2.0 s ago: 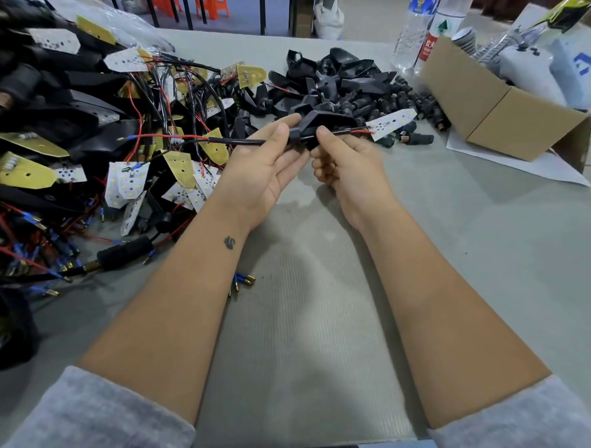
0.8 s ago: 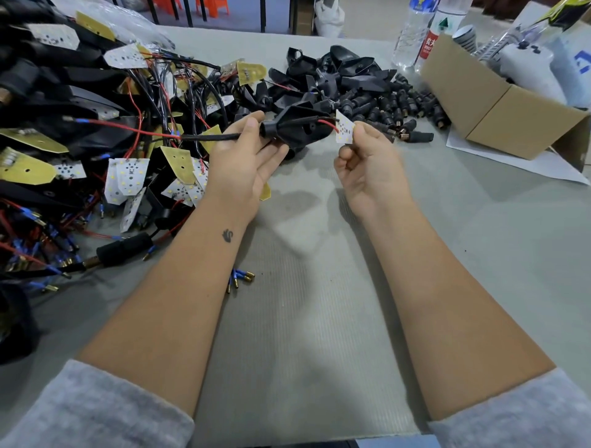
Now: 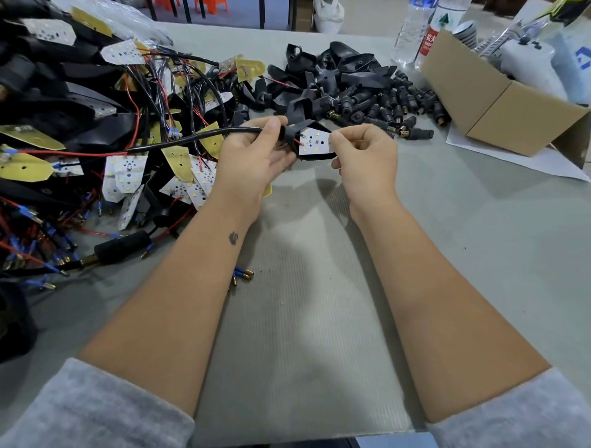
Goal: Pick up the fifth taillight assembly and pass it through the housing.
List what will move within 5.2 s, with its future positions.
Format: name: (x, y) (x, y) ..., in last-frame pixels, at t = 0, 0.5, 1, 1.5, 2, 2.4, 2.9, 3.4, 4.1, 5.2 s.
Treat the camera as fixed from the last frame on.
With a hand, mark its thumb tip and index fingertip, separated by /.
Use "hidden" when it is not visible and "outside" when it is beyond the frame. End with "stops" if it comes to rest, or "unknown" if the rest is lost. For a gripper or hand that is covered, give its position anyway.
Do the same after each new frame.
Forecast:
white LED board with cable: (315, 141) (311, 139) (300, 145) (294, 167) (310, 236) (314, 238) (353, 271) (353, 264) (360, 287) (357, 302)
black taillight housing: (311, 140) (310, 131) (305, 139) (295, 162) (313, 237) (317, 236) (344, 265) (341, 269) (346, 294) (341, 309)
left hand: (273, 123)/(287, 123) (264, 119)/(281, 122) (253, 117)/(272, 126) (258, 110)/(281, 128) (343, 170)/(328, 200) (335, 165)/(322, 200) (234, 103)/(259, 102) (231, 110)/(249, 117) (263, 124)/(279, 132) (272, 132)/(285, 125)
right hand: (333, 137)/(334, 138) (329, 136)/(334, 141) (305, 147)/(315, 137) (330, 105)/(306, 141) (326, 123)/(310, 137) (339, 122)/(328, 134) (286, 165)/(288, 180) (292, 158)/(288, 176) (354, 120)/(352, 120) (345, 157)/(351, 149)

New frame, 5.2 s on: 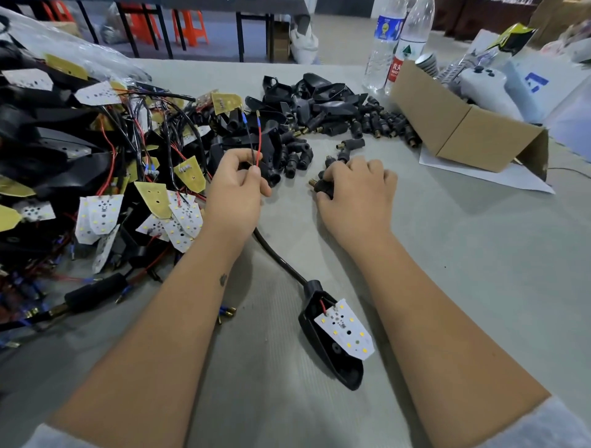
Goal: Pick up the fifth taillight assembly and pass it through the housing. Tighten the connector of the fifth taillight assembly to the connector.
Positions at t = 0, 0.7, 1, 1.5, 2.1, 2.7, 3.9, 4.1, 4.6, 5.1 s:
white LED board with cable: (345, 330) (303, 376) (302, 380) (299, 384) (296, 387) (296, 388) (289, 394) (287, 396) stops
black taillight housing: (330, 338) (283, 380) (282, 385) (279, 388) (276, 391) (275, 392) (270, 388) (267, 387) stops
black connector with threaded brass tip: (323, 187) (312, 171) (312, 176) (329, 172) (332, 161) (296, 178) (310, 178) (318, 173) (325, 170) (327, 170)
left hand: (250, 164)/(262, 158) (283, 167)/(287, 178) (288, 174)/(296, 174) (287, 180)/(294, 184) (297, 175)/(299, 185) (269, 180)/(279, 177) (236, 147)/(249, 136) (249, 154)/(258, 146) (289, 183)/(297, 183) (292, 178)/(298, 175)
right hand: (324, 184)/(329, 175) (310, 185)/(308, 164) (305, 180)/(311, 165) (323, 167)/(327, 159) (333, 159)/(339, 156) (300, 179)/(293, 165) (328, 161)/(308, 167) (339, 160)/(316, 163) (343, 158)/(322, 160) (345, 160)/(324, 159)

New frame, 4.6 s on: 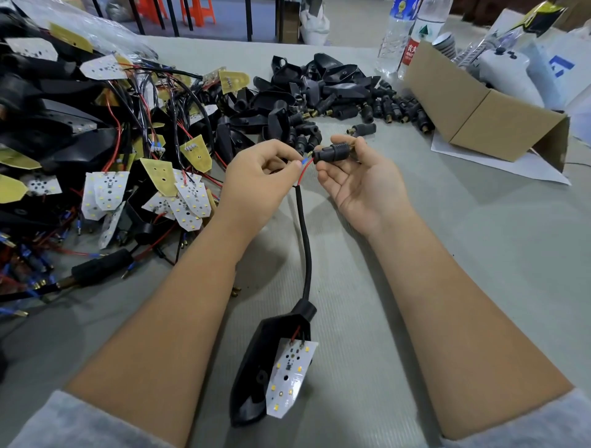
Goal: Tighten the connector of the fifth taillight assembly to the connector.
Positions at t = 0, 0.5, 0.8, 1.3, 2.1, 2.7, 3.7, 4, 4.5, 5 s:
white LED board with cable: (290, 376) (290, 379) (290, 381) (291, 382) stops
black taillight housing: (267, 366) (266, 368) (267, 369) (268, 370) (268, 371) (270, 377) stops
black connector with threaded brass tip: (333, 152) (336, 152) (335, 152) (334, 154) (334, 153) (324, 154) (314, 157) (315, 154) (320, 150) (321, 149)
left hand: (297, 165)/(305, 164) (300, 159)/(306, 156) (282, 143)/(290, 144) (298, 159)/(300, 162) (296, 160)/(306, 160) (291, 161)/(304, 160) (291, 159)/(298, 153) (294, 156)/(295, 143) (293, 153)/(298, 154) (288, 151)/(290, 160)
right hand: (352, 141)/(331, 141) (355, 142)/(333, 140) (354, 142)/(333, 140) (352, 141)/(331, 141) (351, 140)/(331, 141) (346, 140)/(321, 142) (318, 152)/(313, 142) (318, 150)/(318, 136) (322, 146)/(323, 139) (324, 144)/(326, 140)

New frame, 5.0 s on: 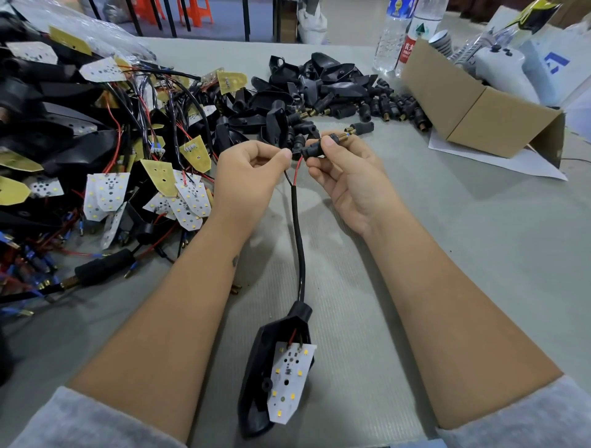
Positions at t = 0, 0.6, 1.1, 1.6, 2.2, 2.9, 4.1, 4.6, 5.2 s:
white LED board with cable: (290, 381) (289, 393) (290, 369) (288, 363) (289, 356) (287, 327) (267, 322) (271, 301) (273, 291)
black taillight housing: (272, 371) (269, 381) (270, 362) (270, 357) (272, 349) (270, 319) (251, 314) (256, 293) (258, 282)
black connector with threaded brass tip: (319, 148) (316, 153) (329, 146) (329, 146) (320, 149) (334, 144) (321, 155) (337, 147) (319, 153)
left hand: (286, 150)/(288, 159) (296, 155)/(300, 158) (308, 173)/(303, 161) (305, 161)/(310, 168) (301, 170)/(305, 174) (309, 172)/(318, 177) (305, 169)/(313, 180) (309, 169)/(316, 189) (307, 167)/(316, 183)
right hand: (322, 143)/(324, 138) (315, 144)/(319, 150) (331, 134)/(334, 142) (328, 135)/(329, 142) (315, 142)/(311, 139) (334, 135)/(332, 135) (313, 149)/(312, 146) (330, 139)/(331, 143) (311, 149)/(313, 150)

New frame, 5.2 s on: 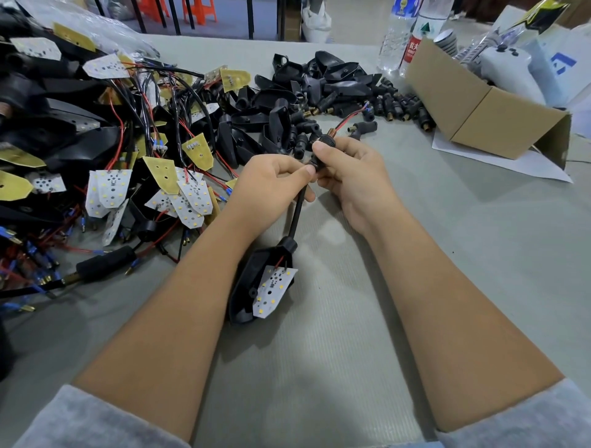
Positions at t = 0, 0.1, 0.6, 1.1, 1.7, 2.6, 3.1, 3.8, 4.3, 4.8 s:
white LED board with cable: (273, 290) (274, 285) (281, 262) (293, 247) (289, 234) (288, 165) (283, 173) (290, 157) (284, 154) (266, 160)
black taillight housing: (259, 281) (259, 276) (264, 257) (278, 244) (276, 232) (275, 157) (279, 164) (281, 171) (281, 164) (266, 160)
black connector with threaded brass tip: (321, 151) (325, 150) (326, 151) (335, 143) (318, 153) (336, 145) hidden hidden hidden (319, 148)
left hand: (309, 165)/(318, 181) (311, 166)/(319, 186) (311, 178)/(319, 189) (321, 186)/(326, 209) (312, 170)/(324, 192) (297, 172)/(281, 130) (268, 165)/(289, 136) (275, 142)/(296, 141) (286, 167)/(285, 135) (250, 167)/(255, 144)
right hand: (313, 148)/(315, 149) (318, 143)/(320, 145) (320, 144)/(321, 144) (329, 139)/(330, 134) (312, 149)/(312, 147) (330, 148)/(347, 125) (299, 174)/(291, 165) (305, 162)/(305, 166) (305, 165)/(292, 161) (342, 171)/(339, 128)

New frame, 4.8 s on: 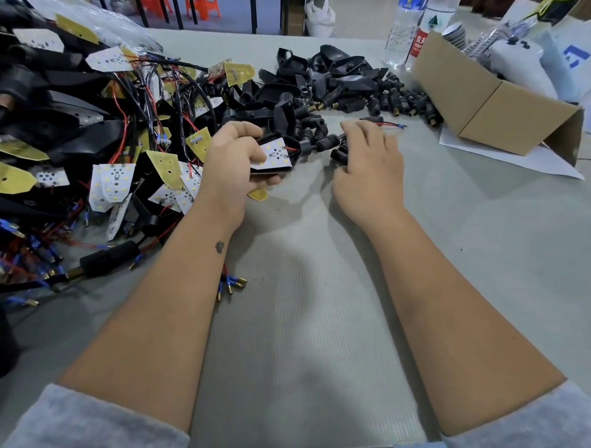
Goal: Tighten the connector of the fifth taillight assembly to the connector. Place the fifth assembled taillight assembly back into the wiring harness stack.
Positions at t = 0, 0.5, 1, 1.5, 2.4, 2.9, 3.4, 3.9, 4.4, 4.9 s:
white LED board with cable: (272, 155) (260, 145) (228, 130) (223, 128) (223, 129) (223, 110) (228, 129) (221, 127) (212, 89) hidden
black taillight housing: (271, 155) (252, 146) (229, 131) (226, 128) (222, 130) (229, 119) (224, 129) (221, 127) (211, 91) hidden
black connector with threaded brass tip: (325, 143) (334, 142) (311, 140) (290, 142) (284, 148) (285, 144) (291, 148) (282, 152) (272, 142) hidden
left hand: (254, 162)/(260, 139) (246, 150)/(233, 125) (229, 138)/(218, 125) (225, 135)/(221, 120) (199, 121)/(218, 122) (229, 105)/(248, 119) (207, 114)/(239, 119) (192, 110)/(223, 115) (228, 102)/(244, 116) (48, 30)/outside
right hand: (348, 166)/(346, 123) (349, 149)/(346, 139) (334, 147)/(331, 142) (320, 150)/(319, 152) (317, 154)/(310, 158) (315, 153)/(310, 157) (321, 155)/(315, 165) (313, 159)/(309, 165) (297, 155)/(298, 167) (71, 97)/(58, 107)

